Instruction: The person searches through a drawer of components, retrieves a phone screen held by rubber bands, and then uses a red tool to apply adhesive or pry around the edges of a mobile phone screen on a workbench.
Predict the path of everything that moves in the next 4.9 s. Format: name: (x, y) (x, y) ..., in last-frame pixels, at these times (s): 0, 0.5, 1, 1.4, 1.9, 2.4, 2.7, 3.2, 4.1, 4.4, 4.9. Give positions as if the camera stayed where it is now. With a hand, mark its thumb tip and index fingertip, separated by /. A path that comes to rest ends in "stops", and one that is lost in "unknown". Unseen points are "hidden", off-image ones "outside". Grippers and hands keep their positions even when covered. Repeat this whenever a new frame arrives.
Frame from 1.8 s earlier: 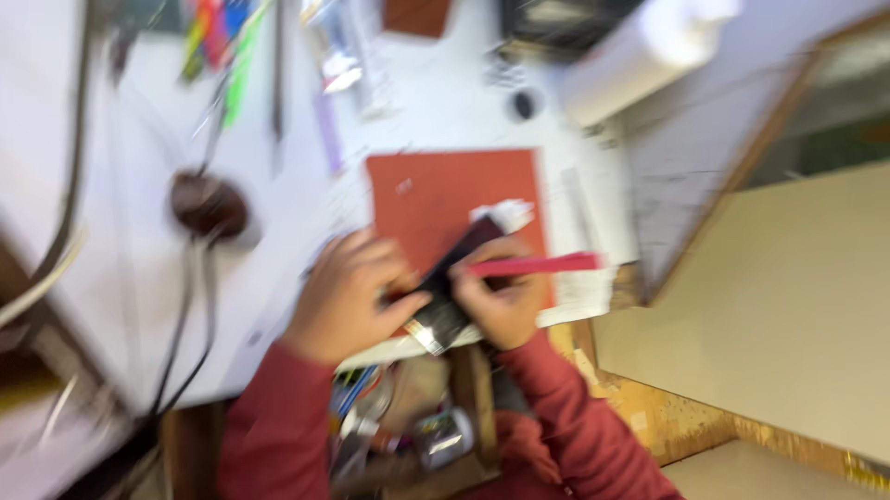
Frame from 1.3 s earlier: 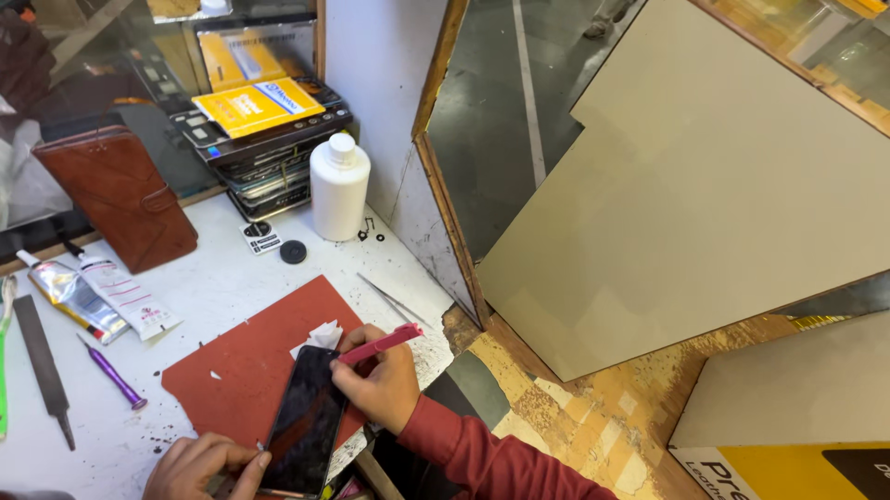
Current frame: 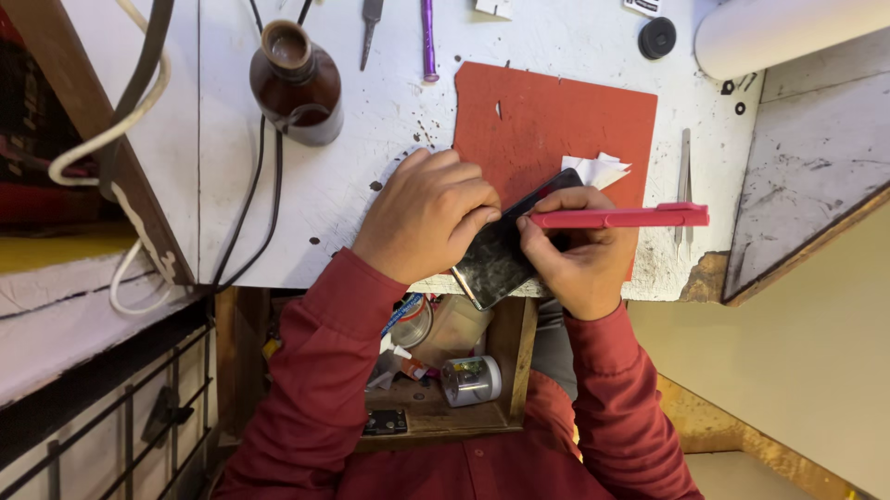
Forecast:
pink pry tool: (617, 218) (597, 220) (601, 227) stops

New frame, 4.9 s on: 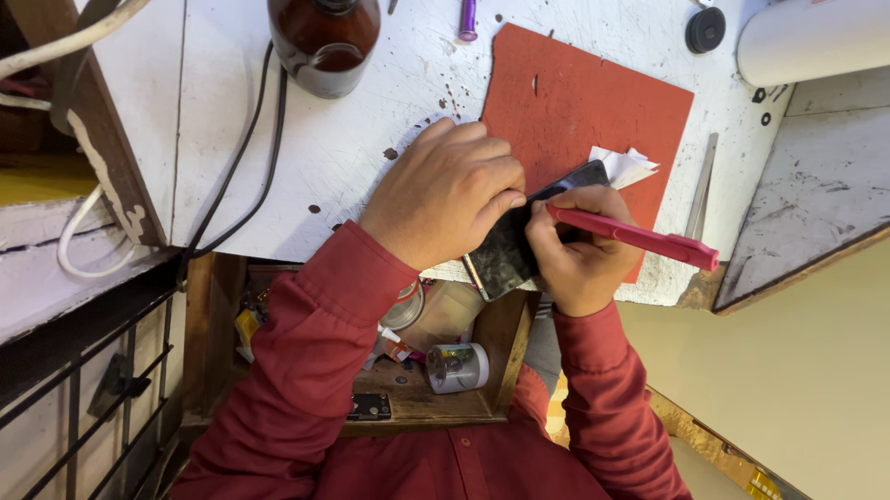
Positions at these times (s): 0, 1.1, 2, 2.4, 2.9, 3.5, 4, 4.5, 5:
pink pry tool: (631, 235) (644, 197) (642, 191) (637, 193) (638, 205) stops
black smartphone: (531, 231) (507, 184) (574, 208) (576, 203) (575, 204) (570, 203) stops
left hand: (522, 200)/(501, 199) (481, 153)/(470, 142) (551, 171)/(534, 174) (554, 171)/(537, 172) (552, 173)/(535, 173) (548, 174)/(531, 174) stops
right hand: (539, 208)/(558, 210) (590, 194)/(603, 187) (559, 194)/(581, 191) (553, 189)/(574, 185) (557, 187)/(576, 185) stops

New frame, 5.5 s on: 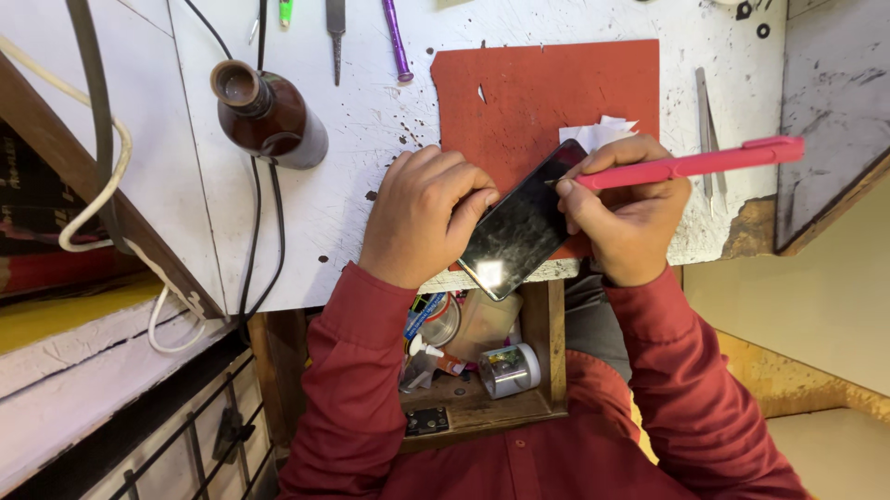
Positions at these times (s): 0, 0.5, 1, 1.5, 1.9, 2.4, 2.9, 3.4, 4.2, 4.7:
pink pry tool: (684, 165) (633, 181) (616, 189) (611, 198) (606, 199) (614, 199) stops
black smartphone: (526, 219) (517, 231) (511, 233) stops
left hand: (493, 194)/(478, 200) (503, 210)/(504, 183) (492, 193)/(487, 197) stops
right hand: (567, 191)/(593, 176) (536, 205)/(553, 193) (523, 206)/(541, 195) (521, 199)/(538, 195) (517, 204)/(533, 198) (519, 202)/(535, 196) stops

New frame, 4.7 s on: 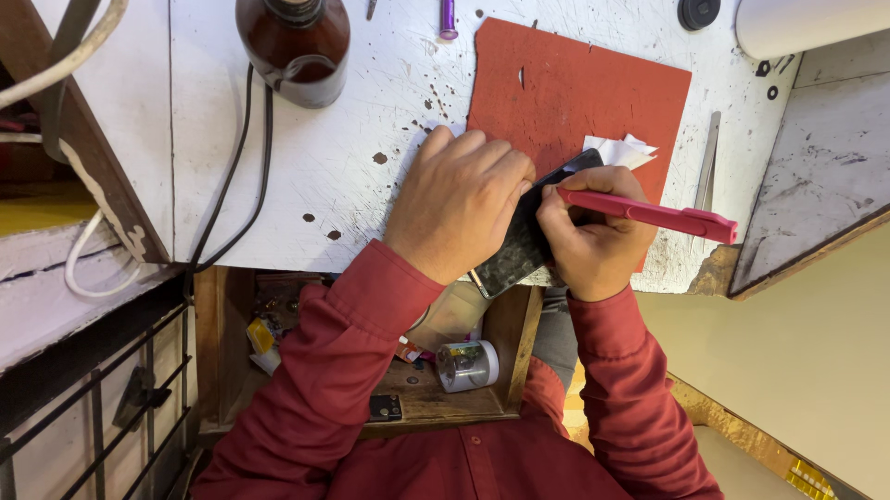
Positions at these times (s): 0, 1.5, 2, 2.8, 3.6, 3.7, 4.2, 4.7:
pink pry tool: (645, 214) (685, 221) (684, 186) (685, 182) stops
black smartphone: (534, 225) (560, 180) stops
left hand: (526, 184)/(515, 182) (544, 129)/(545, 111) outside outside outside outside outside outside
right hand: (547, 194)/(567, 193) (585, 182)/(617, 181) (610, 145)/(637, 149) (622, 141)/(643, 147) (628, 133)/(649, 139) (629, 132)/(650, 138) (629, 134)/(650, 141) (622, 137)/(642, 146)

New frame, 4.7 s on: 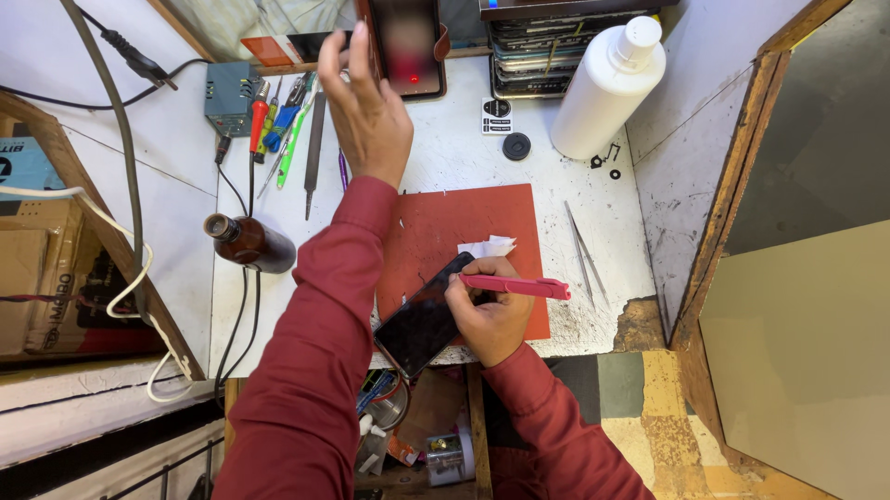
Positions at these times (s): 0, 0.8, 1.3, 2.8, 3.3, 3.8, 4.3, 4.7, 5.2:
pink pry tool: (515, 285) (513, 283) (528, 297) (484, 295) stops
black smartphone: (428, 314) (428, 314) (424, 337) (410, 334) stops
phone in brown leather flip case: (407, 44) (401, 42) (377, 145) hidden hidden hidden hidden hidden hidden
left hand: (381, 84)/(358, 31) (417, 101)/(376, 54) (411, 324)/(411, 294) (393, 304)/(385, 310) stops
right hand: (454, 275)/(467, 277) (453, 276)/(465, 276) (460, 300)/(475, 292) (433, 311)/(442, 298) stops

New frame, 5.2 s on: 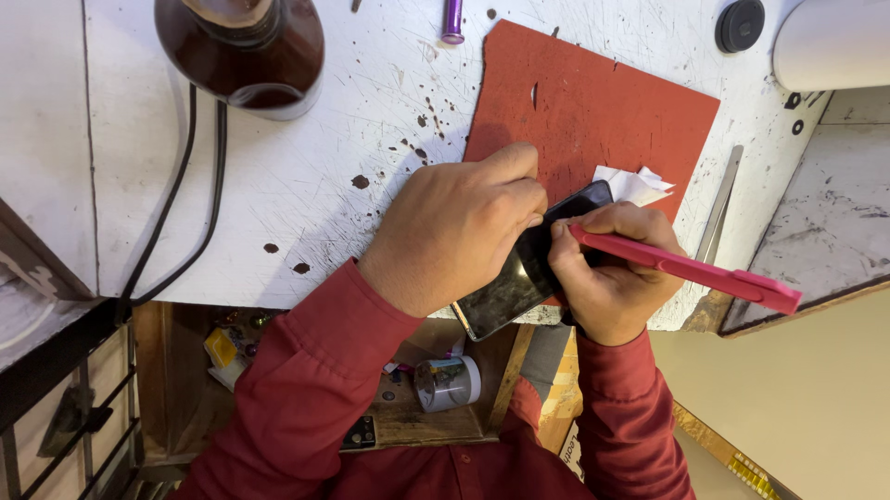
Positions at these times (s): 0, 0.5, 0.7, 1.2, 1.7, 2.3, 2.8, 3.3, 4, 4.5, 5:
pink pry tool: (681, 267) (683, 266) (688, 261) (694, 253) (692, 255) (691, 259) (689, 259) (687, 262) (695, 262) stops
left hand: (534, 211)/(517, 216) (533, 210)/(516, 214) (533, 212)/(514, 216) (534, 214)/(549, 182) (532, 214)/(524, 207) (526, 209)/(519, 203) (526, 210)/(521, 202) (526, 211)/(520, 204) (527, 214)/(521, 206) (528, 215)/(522, 208) (531, 216)/(526, 214)

